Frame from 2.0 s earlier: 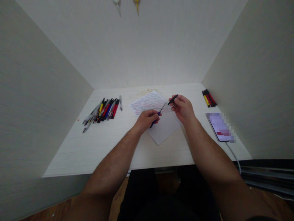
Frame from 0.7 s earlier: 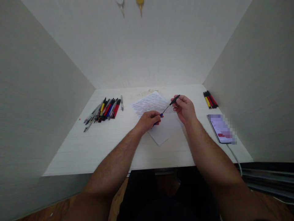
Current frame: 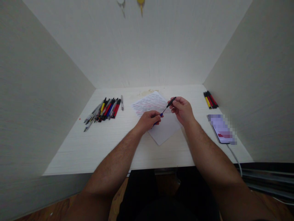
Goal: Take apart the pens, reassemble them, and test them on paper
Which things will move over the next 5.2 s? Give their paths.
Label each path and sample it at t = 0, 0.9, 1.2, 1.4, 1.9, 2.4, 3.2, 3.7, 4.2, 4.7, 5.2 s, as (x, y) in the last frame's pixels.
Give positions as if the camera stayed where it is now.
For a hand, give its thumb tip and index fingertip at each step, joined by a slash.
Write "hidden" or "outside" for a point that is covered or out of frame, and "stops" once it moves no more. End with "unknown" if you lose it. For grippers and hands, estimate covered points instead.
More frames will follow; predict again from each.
black grip tip of blue pen: (171, 102) (165, 109) (164, 109) (164, 110) (165, 110) hidden hidden hidden hidden hidden hidden
right hand: (172, 102)/(172, 100) (167, 105)/(166, 104) (165, 107)/(165, 107) (165, 107)/(165, 107) (163, 107)/(169, 109) (163, 107)/(168, 113) (166, 106)/(165, 106) (165, 106)/(165, 106) (165, 106)/(165, 107) (164, 106)/(169, 110) (165, 106)/(170, 110)

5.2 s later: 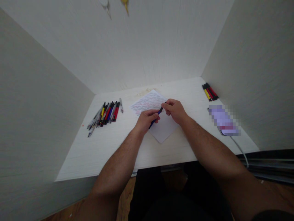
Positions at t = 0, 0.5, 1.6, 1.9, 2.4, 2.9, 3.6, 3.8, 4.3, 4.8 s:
blue pen barrel: (156, 117) (156, 117) (156, 116) (162, 106) (162, 105) (163, 104) (162, 105) (168, 107) (174, 100) (162, 108)
left hand: (160, 114)/(161, 111) (159, 114)/(160, 112) (159, 113)/(160, 111) (156, 110)/(159, 109) (156, 110)/(157, 108) (156, 110)/(157, 110) (157, 111)/(157, 109) (148, 107)/(149, 105) (144, 102)/(147, 104) (136, 99)/(143, 105)
right hand: (161, 104)/(167, 107) (161, 104)/(164, 106) (160, 105)/(161, 106) (168, 96)/(170, 101) (171, 95)/(172, 99) (172, 94)/(173, 98) (168, 97)/(169, 97) (169, 98)/(172, 92) (161, 104)/(160, 102) (151, 115)/(151, 115)

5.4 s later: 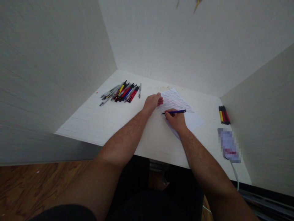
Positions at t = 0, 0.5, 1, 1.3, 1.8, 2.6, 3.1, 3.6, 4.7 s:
blue pen barrel: (178, 112) (178, 111) (179, 111) (180, 110) (182, 110) (178, 112) (182, 110) (191, 111) (183, 110)
left hand: (160, 92)/(163, 99) (160, 92)/(162, 99) (160, 91)/(162, 99) (161, 92)/(162, 99) (160, 92)/(162, 99) (161, 92)/(162, 99) (161, 92)/(162, 99) (162, 93)/(163, 99) (175, 117)/(177, 115)
right hand: (166, 113)/(165, 112) (167, 112)/(166, 113) (168, 112)/(167, 113) (170, 111)/(168, 112) (172, 111)/(170, 113) (168, 112)/(167, 113) (172, 111)/(171, 112) (182, 108)/(182, 105) (189, 104)/(194, 105)

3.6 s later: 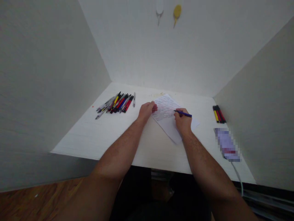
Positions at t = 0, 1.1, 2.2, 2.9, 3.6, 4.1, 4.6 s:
blue pen barrel: (185, 114) (180, 115) (178, 114) (182, 110) (211, 109) stops
left hand: (155, 100)/(156, 106) (170, 122)/(172, 120) (170, 120)/(171, 118) (166, 115)/(166, 116) stops
right hand: (176, 112)/(176, 109) (181, 108)/(186, 108) (179, 108)/(183, 108) (176, 113)/(179, 113) (210, 115)/(211, 114) (214, 117)/(218, 116) (214, 117)/(215, 116)

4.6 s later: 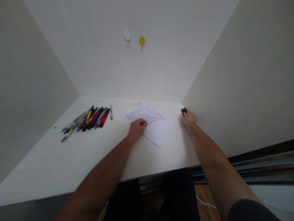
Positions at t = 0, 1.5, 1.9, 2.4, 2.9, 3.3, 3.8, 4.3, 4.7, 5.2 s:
red pen barrel: (104, 118) (104, 118) (108, 116) (107, 116) (149, 117) (151, 122) stops
left hand: (147, 123)/(148, 125) (109, 122)/(107, 123) (111, 122)/(108, 120) (109, 121)/(104, 121) (147, 122)/(146, 123) (149, 129)/(148, 127) (150, 129)/(148, 127) (151, 129)/(150, 129) (151, 128)/(151, 128) (151, 129)/(149, 127)
right hand: (186, 118)/(187, 117) (159, 118)/(159, 119) (159, 118)/(159, 120) (159, 118)/(159, 120) (158, 116)/(157, 115) (158, 112)/(161, 117) (158, 113)/(161, 118) (159, 115)/(159, 116) (159, 115)/(158, 113) (158, 114)/(161, 117)

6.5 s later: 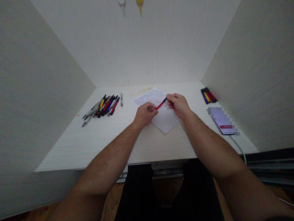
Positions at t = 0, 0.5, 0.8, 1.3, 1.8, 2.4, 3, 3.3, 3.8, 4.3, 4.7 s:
black grip tip of red pen: hidden hidden hidden hidden (170, 93) (169, 103) (169, 109) (169, 109) (169, 109) hidden hidden
thin ink refill: hidden hidden hidden hidden (164, 101) (160, 95) (163, 99) (165, 100) (177, 93) (167, 106) (163, 108)
right hand: (165, 94)/(170, 99) (166, 96)/(167, 96) (166, 95)/(166, 94) (162, 100)/(166, 98) (168, 91)/(167, 92) (166, 106)/(168, 104) (165, 98)/(165, 98) (168, 94)/(169, 96) (183, 82)/(183, 87) (165, 108)/(166, 108) (168, 111)/(167, 112)

